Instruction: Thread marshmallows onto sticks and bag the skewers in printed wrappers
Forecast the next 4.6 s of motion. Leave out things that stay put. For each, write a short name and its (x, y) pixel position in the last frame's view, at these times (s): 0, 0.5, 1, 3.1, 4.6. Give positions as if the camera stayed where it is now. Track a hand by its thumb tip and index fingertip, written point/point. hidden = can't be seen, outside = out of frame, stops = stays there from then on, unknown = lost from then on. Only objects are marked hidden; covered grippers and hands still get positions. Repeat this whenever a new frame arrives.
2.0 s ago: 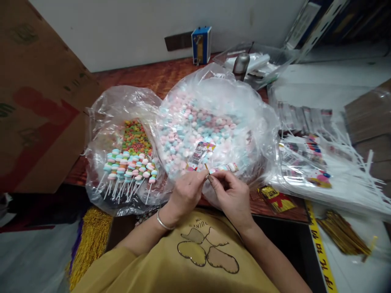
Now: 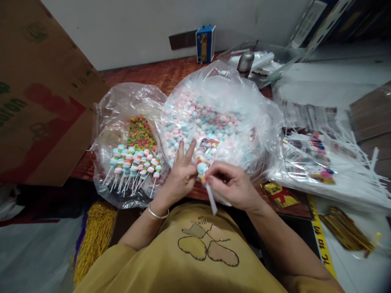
wrapped marshmallow skewer: (205, 177) (109, 214) hidden hidden hidden
large plastic bag of marshmallows: (219, 129) (219, 129) (219, 129) (211, 123) (215, 119)
left hand: (198, 172)/(208, 169) (48, 231)/(44, 214) (175, 183)/(178, 178) (239, 148)/(241, 145) (202, 152)/(196, 157)
right hand: (205, 176)/(205, 182) (113, 212)/(112, 216) (175, 222)/(178, 225) (220, 135)/(223, 120) (214, 142)/(216, 136)

